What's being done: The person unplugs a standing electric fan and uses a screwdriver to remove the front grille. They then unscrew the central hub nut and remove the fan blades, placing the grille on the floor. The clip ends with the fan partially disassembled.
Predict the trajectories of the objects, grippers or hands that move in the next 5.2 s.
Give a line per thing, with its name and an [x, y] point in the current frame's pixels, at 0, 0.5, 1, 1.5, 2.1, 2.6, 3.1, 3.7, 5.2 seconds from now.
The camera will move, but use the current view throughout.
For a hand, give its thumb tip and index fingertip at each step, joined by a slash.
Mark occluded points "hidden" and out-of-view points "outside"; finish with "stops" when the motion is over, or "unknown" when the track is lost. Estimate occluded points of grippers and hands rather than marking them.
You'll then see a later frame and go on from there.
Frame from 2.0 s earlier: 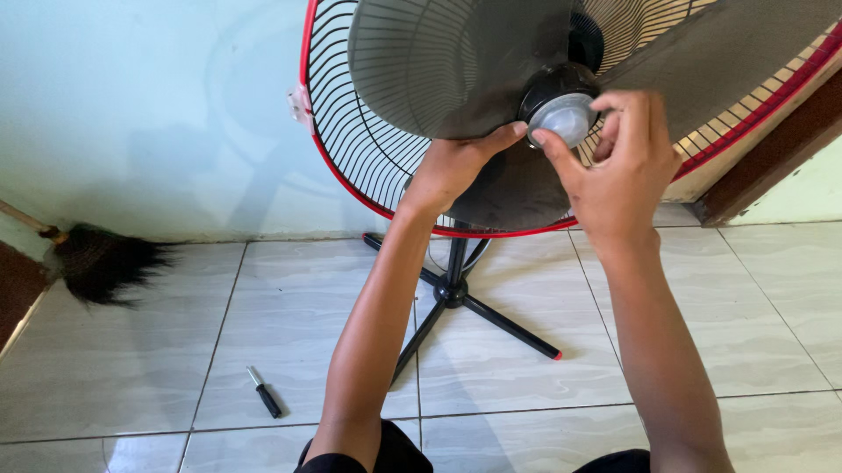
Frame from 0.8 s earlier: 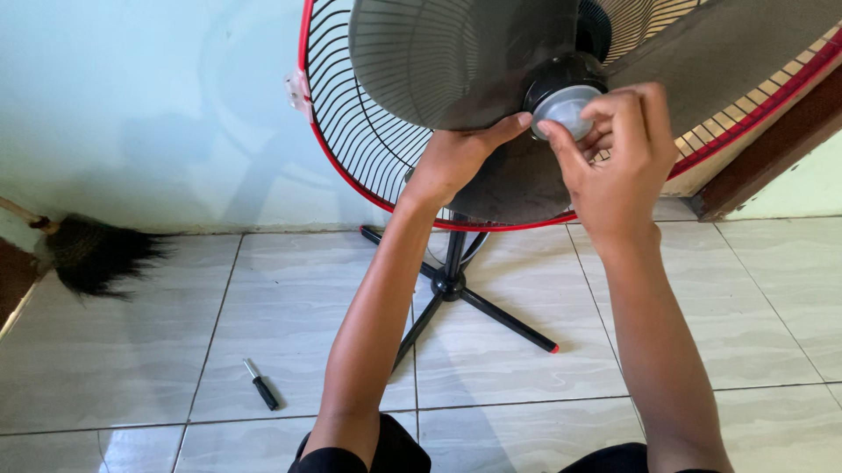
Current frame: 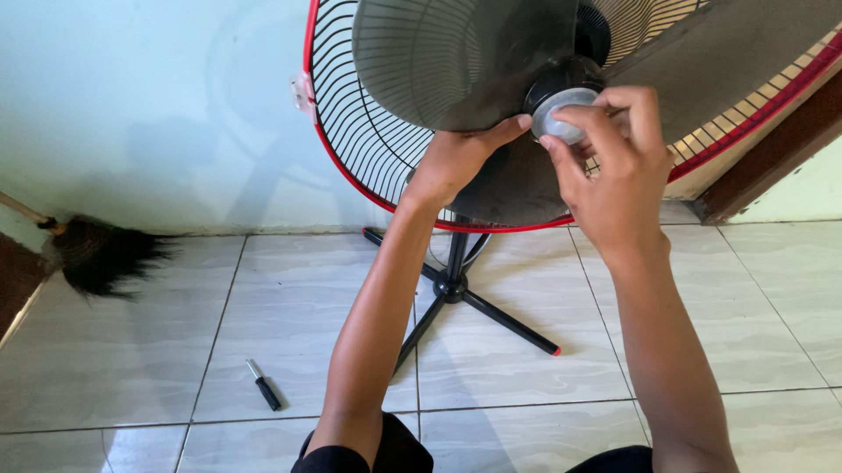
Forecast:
translucent white plastic hub nut: [567, 117] [568, 119] [563, 120] [568, 123] [571, 122] [578, 120] [572, 123] [574, 132] outside
left hand: [527, 122]/[521, 97] [529, 123]/[524, 101] [525, 122]/[525, 104] [526, 125]/[523, 102] [528, 125]/[526, 105] [530, 121]/[523, 103] [527, 123]/[521, 106] [526, 124]/[523, 107] outside
right hand: [542, 141]/[562, 117] [545, 137]/[594, 116] [550, 153]/[577, 118] [536, 139]/[566, 116] [531, 128]/[595, 110] [541, 133]/[601, 115] [565, 158]/[589, 105] [555, 152]/[596, 124] outside

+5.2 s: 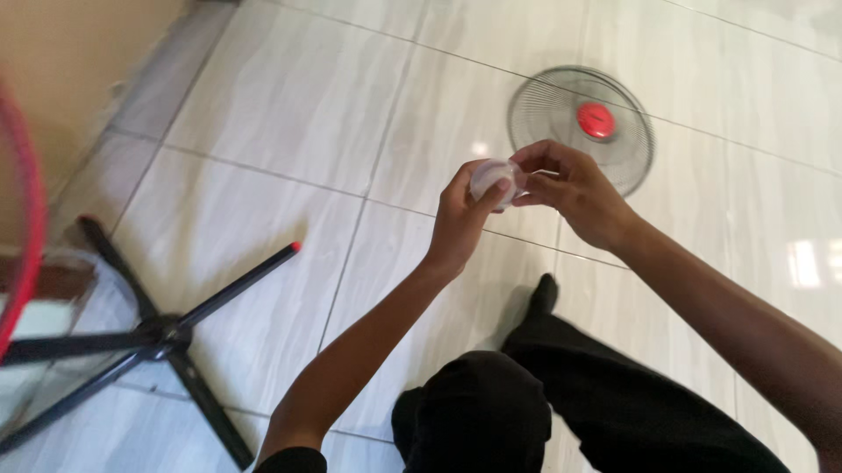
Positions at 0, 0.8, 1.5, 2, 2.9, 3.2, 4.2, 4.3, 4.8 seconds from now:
translucent white plastic hub nut: [496, 183] [532, 143] [527, 146] [563, 160] [794, 250] hidden hidden hidden hidden
left hand: [504, 182]/[502, 168] [536, 135]/[529, 133] [518, 146]/[510, 149] [470, 106]/[462, 109] unknown
right hand: [524, 179]/[512, 164] [553, 125]/[549, 124] [536, 131]/[539, 129] [506, 86]/[491, 88] unknown

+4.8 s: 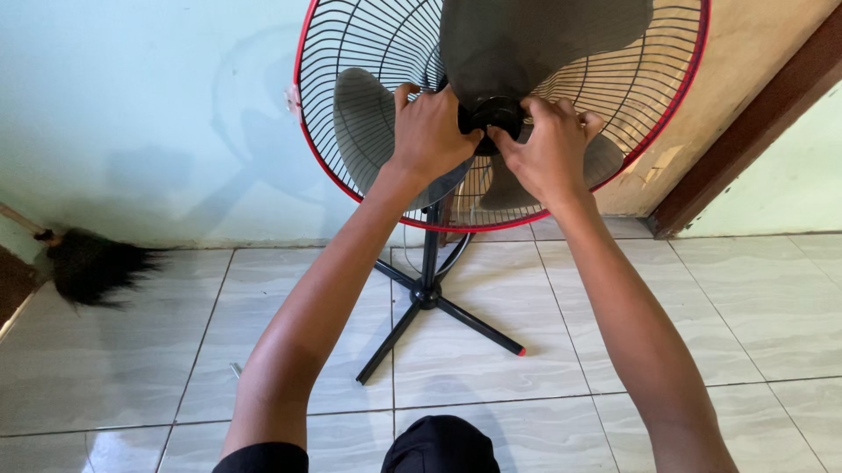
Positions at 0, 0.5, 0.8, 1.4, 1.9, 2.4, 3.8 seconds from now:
left hand: [474, 134]/[464, 109] [472, 135]/[454, 114] [476, 138]/[458, 114] [470, 140]/[451, 131] [473, 139]/[455, 124] [469, 141]/[458, 121] [475, 144]/[453, 128]

